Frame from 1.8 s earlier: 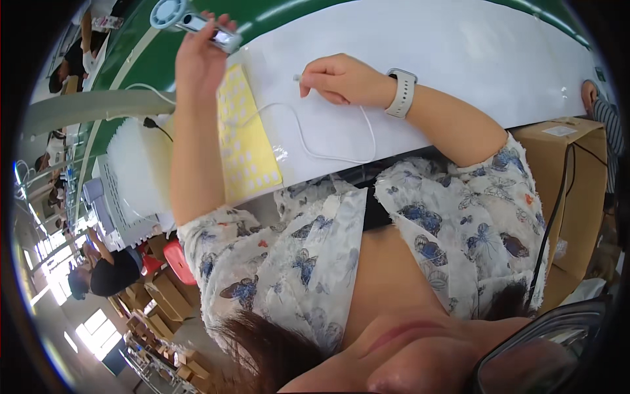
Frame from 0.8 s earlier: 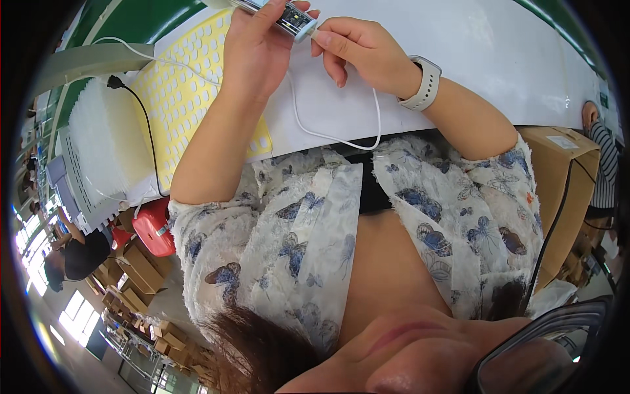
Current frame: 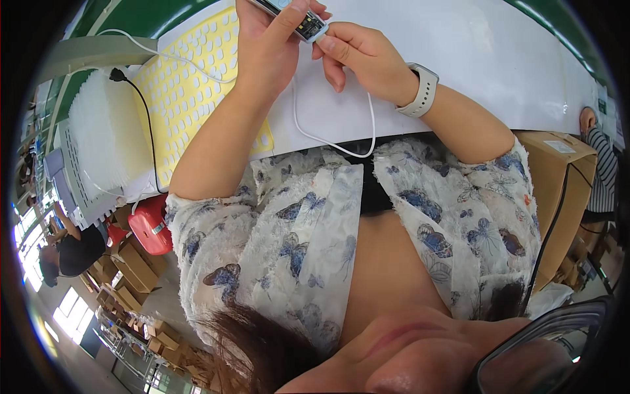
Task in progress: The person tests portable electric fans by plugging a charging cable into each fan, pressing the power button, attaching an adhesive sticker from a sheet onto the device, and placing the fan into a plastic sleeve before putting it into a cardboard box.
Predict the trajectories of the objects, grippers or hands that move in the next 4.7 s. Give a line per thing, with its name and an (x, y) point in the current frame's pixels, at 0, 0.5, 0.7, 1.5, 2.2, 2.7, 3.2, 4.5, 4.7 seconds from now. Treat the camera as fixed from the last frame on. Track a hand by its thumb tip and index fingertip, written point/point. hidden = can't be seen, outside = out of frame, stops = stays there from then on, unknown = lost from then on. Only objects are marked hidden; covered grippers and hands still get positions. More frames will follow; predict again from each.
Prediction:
light blue handheld fan: (287, 11) (293, 11) (292, 10) (340, 33) (337, 38) (337, 38) (339, 39) (365, 12) (368, 10)
white charging cable: (298, 129) (299, 128) (300, 128) (329, 101) stops
left hand: outside outside outside (355, 40)/(356, 3) (328, 61)/(360, 7) (330, 60)/(364, 7) (337, 63)/(356, 8) (349, 59)/(332, 2) (349, 56)/outside
right hand: (320, 42)/(315, 62) (325, 41)/(319, 51) (326, 36)/(317, 48) (329, 19)/outside (334, 27)/outside (333, 30)/outside (335, 26)/outside outside outside

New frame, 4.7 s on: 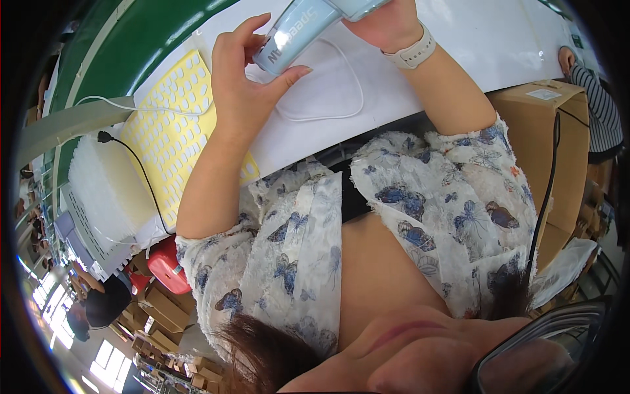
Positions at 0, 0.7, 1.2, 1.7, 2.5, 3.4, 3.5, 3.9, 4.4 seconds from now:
light blue handheld fan: (307, 22) (312, 28) (310, 35) (312, 46) (306, 50) (441, 0) outside (442, 29) (458, 18)
left hand: (304, 70)/(264, 19) (314, 79)/(269, 15) (318, 86)/(267, 14) (322, 119)/(292, 29) (331, 110)/(318, 39) (303, 57)/(297, 30) (309, 54)/(304, 27) (301, 68)/(303, 48) (304, 67)/(305, 45)
right hand: outside outside outside outside outside outside outside (435, 6)/outside (426, 39)/(437, 19)

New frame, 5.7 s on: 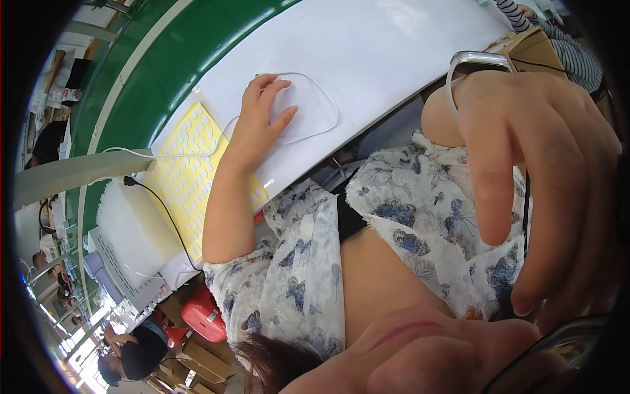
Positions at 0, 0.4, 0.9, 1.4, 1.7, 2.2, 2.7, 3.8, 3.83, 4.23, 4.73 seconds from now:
left hand: (292, 105)/(286, 85) (300, 108)/(295, 82) (300, 102)/(295, 80) (301, 107)/(297, 85) (300, 108)/(292, 79) (286, 98)/(273, 73) (285, 101)/(271, 82) (289, 103)/(273, 80) (289, 103)/(274, 80) (269, 89)/(256, 70) (253, 82)/(250, 75)
right hand: (573, 259)/(563, 297) (589, 267)/(573, 311) (279, 61)/(285, 59) (286, 71)/(287, 62) (283, 66)/(286, 61) (277, 76)/(266, 67) (273, 81)/(270, 74) (273, 78)/(266, 70) (273, 78)/(266, 70) (273, 77)/(265, 70) (260, 81)/(264, 75)

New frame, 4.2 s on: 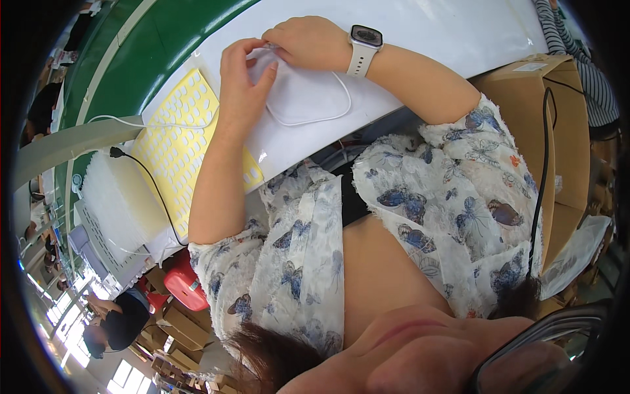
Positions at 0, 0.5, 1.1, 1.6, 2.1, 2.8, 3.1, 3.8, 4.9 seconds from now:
left hand: (275, 63)/(263, 41) (257, 53)/(255, 46) (259, 55)/(258, 45) (258, 55)/(260, 43) (263, 57)/(264, 45) (276, 58)/(269, 43) (278, 57)/(268, 42) (276, 58)/(266, 41) (270, 65)/(269, 44)
right hand: (280, 51)/(272, 42) (266, 54)/(270, 48) (270, 53)/(275, 48) (273, 49)/(280, 46) (277, 55)/(278, 52) (280, 51)/(280, 49) (280, 51)/(282, 48) (272, 52)/(275, 51) (266, 57)/(270, 53)

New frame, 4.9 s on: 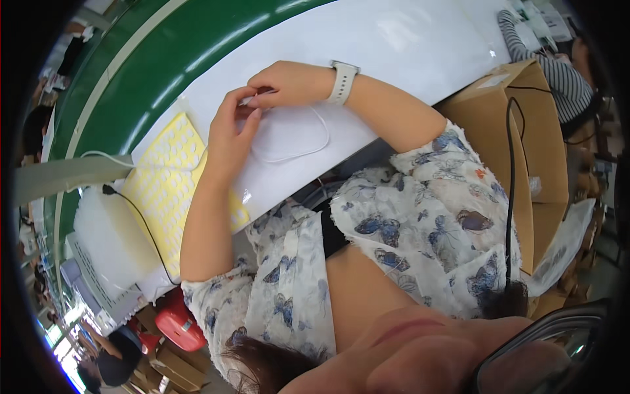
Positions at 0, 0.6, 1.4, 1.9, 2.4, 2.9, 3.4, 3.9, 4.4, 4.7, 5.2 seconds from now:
light blue handheld fan: (77, 202) (77, 202) (77, 202) (77, 202) (77, 202) (77, 202) (77, 202) (92, 146) (160, 106) (184, 118) (188, 121)
white charging cable: (266, 161) (267, 159) (275, 149) (281, 147) (278, 148) (268, 147) (248, 156) (240, 175) (254, 180) (254, 187) (250, 197)
left hand: (259, 110)/(257, 90) (259, 111)/(259, 92) (264, 108)/(246, 76) (273, 114)/(261, 81) (274, 117)/(263, 83) (265, 119)/(264, 98) (166, 88)/(162, 73) (106, 132)/(100, 142) (161, 107)/(169, 85) (194, 110)/(194, 83) (219, 98)/(184, 86)
right hand: (254, 103)/(257, 98) (257, 103)/(263, 100) (257, 68)/(259, 84) (265, 64)/(268, 81) (263, 63)/(265, 80) (251, 69)/(262, 85) (236, 83)/(248, 95) (229, 96)/(243, 107) (233, 116)/(241, 121) (236, 122)/(240, 128) (235, 118)/(244, 129)

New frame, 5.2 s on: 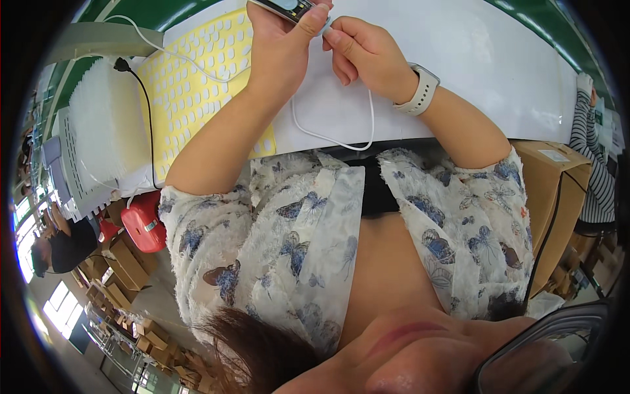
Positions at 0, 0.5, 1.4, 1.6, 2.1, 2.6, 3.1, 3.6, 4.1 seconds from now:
light blue handheld fan: (291, 8) (295, 13) (357, 48) (359, 47) (359, 47) (361, 49) (362, 45) (361, 31) (431, 31)
white charging cable: (297, 126) (297, 129) (319, 114) stops
left hand: (319, 9)/outside (287, 1)/outside (338, 68)/(359, 18) (353, 51)/(363, 18) (350, 46)/(362, 18) (339, 63)/(368, 18) (355, 57)/(349, 14) (347, 58)/(317, 15) (359, 71)/(354, 18)
right hand: (327, 37)/(326, 53) (322, 47)/(322, 53) (340, 34)/(331, 14) (340, 30)/(334, 12) (346, 24)/(333, 14) (341, 30)/(335, 18) (349, 44)/(335, 2) (381, 46)/outside outside

